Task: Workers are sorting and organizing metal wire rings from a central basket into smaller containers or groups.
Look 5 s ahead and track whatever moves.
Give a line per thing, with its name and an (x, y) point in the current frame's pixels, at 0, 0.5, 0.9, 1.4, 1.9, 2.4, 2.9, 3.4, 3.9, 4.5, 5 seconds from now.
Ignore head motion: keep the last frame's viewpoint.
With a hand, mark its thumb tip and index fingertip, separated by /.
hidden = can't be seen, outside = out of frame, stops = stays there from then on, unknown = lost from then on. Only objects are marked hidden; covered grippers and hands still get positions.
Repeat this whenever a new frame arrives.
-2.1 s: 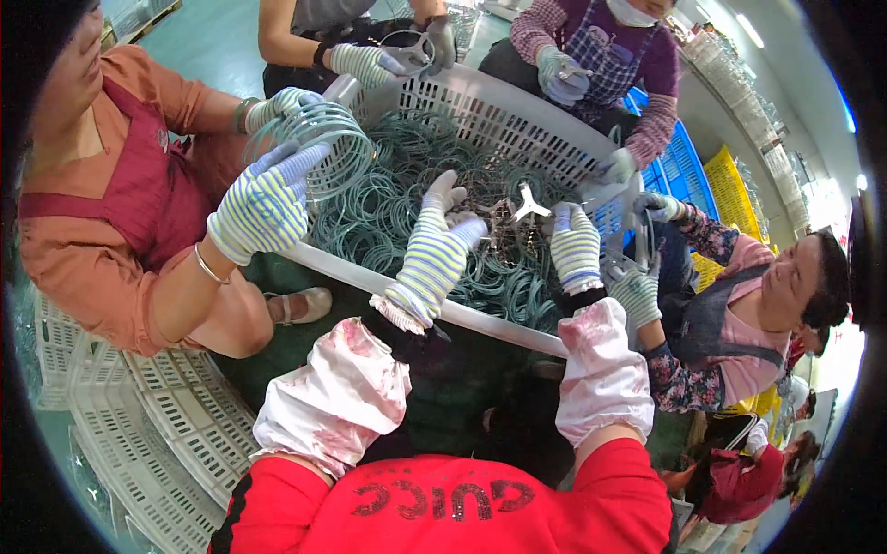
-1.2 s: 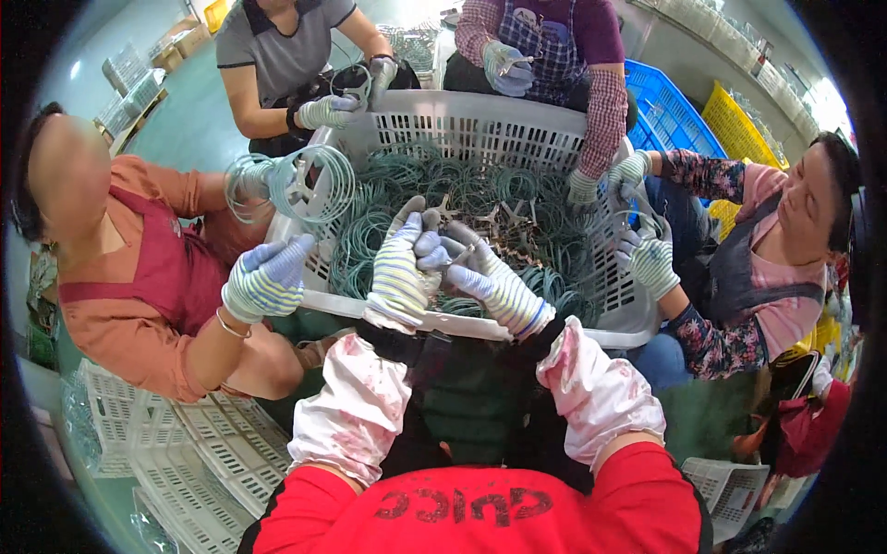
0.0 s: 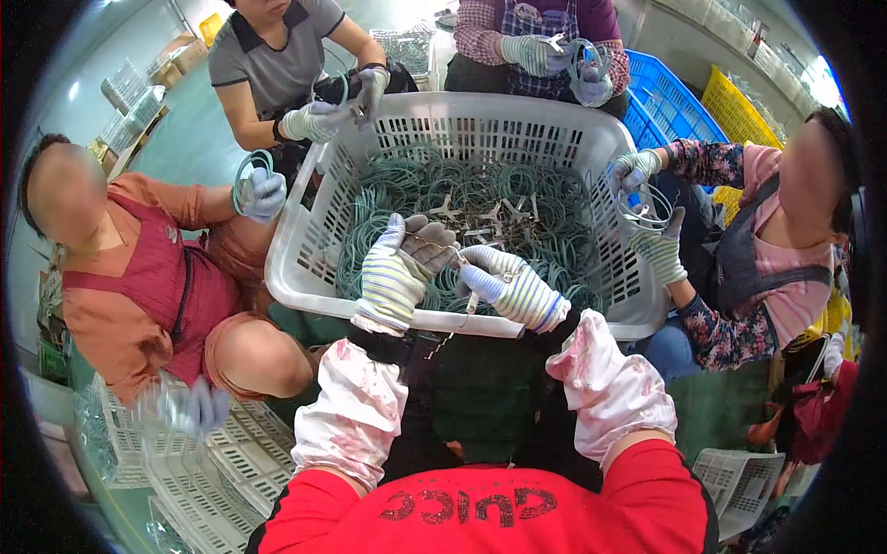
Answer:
three-pronged metal ring holder: (467, 274) (473, 269) (486, 249) (487, 235) (494, 235) (482, 243) (428, 225) (445, 222) (429, 233) stops
teal wire ring: hidden hidden hidden hidden hidden hidden hidden hidden hidden (512, 267) (511, 233)
left hand: (389, 219)/(418, 222) (404, 215)/(431, 212) (469, 244)/(475, 215) (475, 249)/(452, 208) (423, 228)/(447, 227) (493, 269)/(440, 202) (379, 215)/(381, 186) (379, 215)/(399, 191) (378, 214)/(391, 194) (380, 216)/(387, 193) (393, 219)/(388, 190)
right hand: (464, 270)/(454, 271) (471, 261)/(464, 264) (479, 251)/(494, 237) (483, 243)/(493, 228) (509, 214)/(508, 198) (493, 229)/(477, 227) (484, 247)/(478, 242) (457, 262)/(450, 254) (480, 265)/(479, 259) (505, 256)/(511, 247) (533, 195)/(539, 203)

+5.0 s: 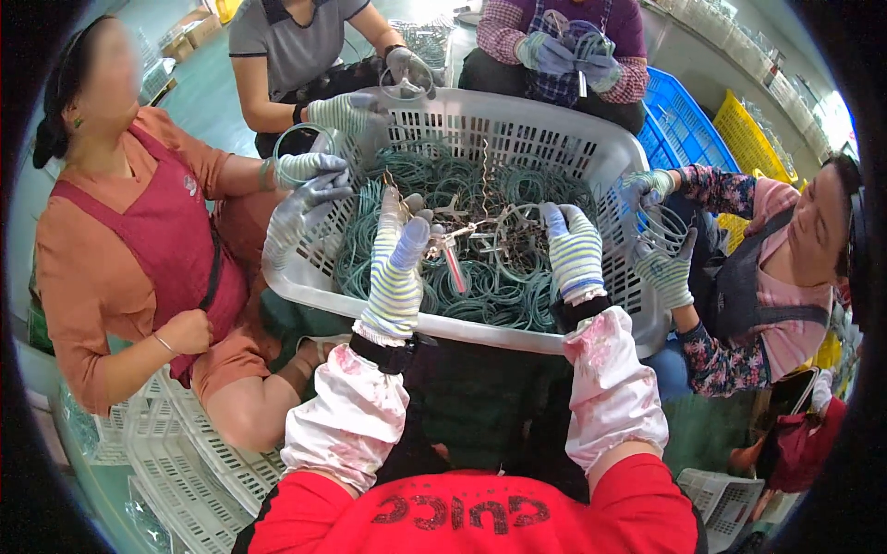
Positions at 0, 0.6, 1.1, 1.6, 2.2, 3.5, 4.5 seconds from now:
three-pronged metal ring holder: (446, 238) (459, 259) (465, 259) (461, 265) (437, 267) (421, 262) (442, 261)
teal wire ring: (521, 242) (528, 210) (499, 228) (474, 220) (448, 221) (434, 244) (447, 249)
left hand: (408, 220)/(401, 187) (499, 289)/(452, 196) (497, 286)/(472, 212) (473, 247)/(451, 195) (371, 211)/(429, 208) (403, 229)/(443, 221) (404, 213)/(431, 208)
right hand: (548, 206)/(551, 214) (568, 214)/(551, 217) (525, 250)/(516, 251) (510, 246)/(517, 214) (463, 286)/(486, 222) (461, 285)/(472, 232) (514, 306)/(516, 290)

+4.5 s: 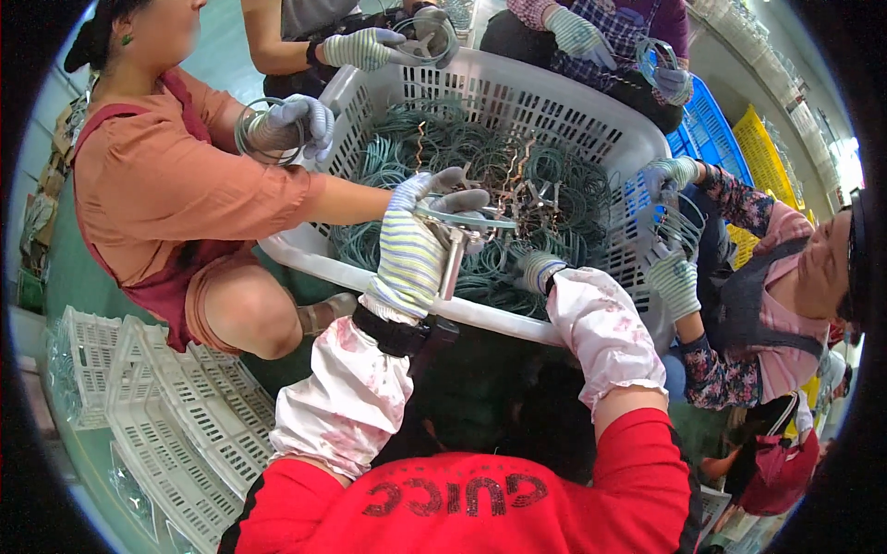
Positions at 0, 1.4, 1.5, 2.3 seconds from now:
three-pronged metal ring holder: (459, 233) (512, 233) stops
teal wire ring: (466, 220) (490, 221) (489, 222) (499, 223)
teal wire ring: hidden (554, 224) (554, 224) (535, 227)
left hand: (422, 176)/(452, 173) (536, 266)/(514, 261) (536, 260)/(514, 259) (510, 224)/(507, 198)
right hand: (515, 284)/(518, 267) (612, 207)/(575, 224) (611, 209)/(573, 227) (542, 228)/(549, 180)

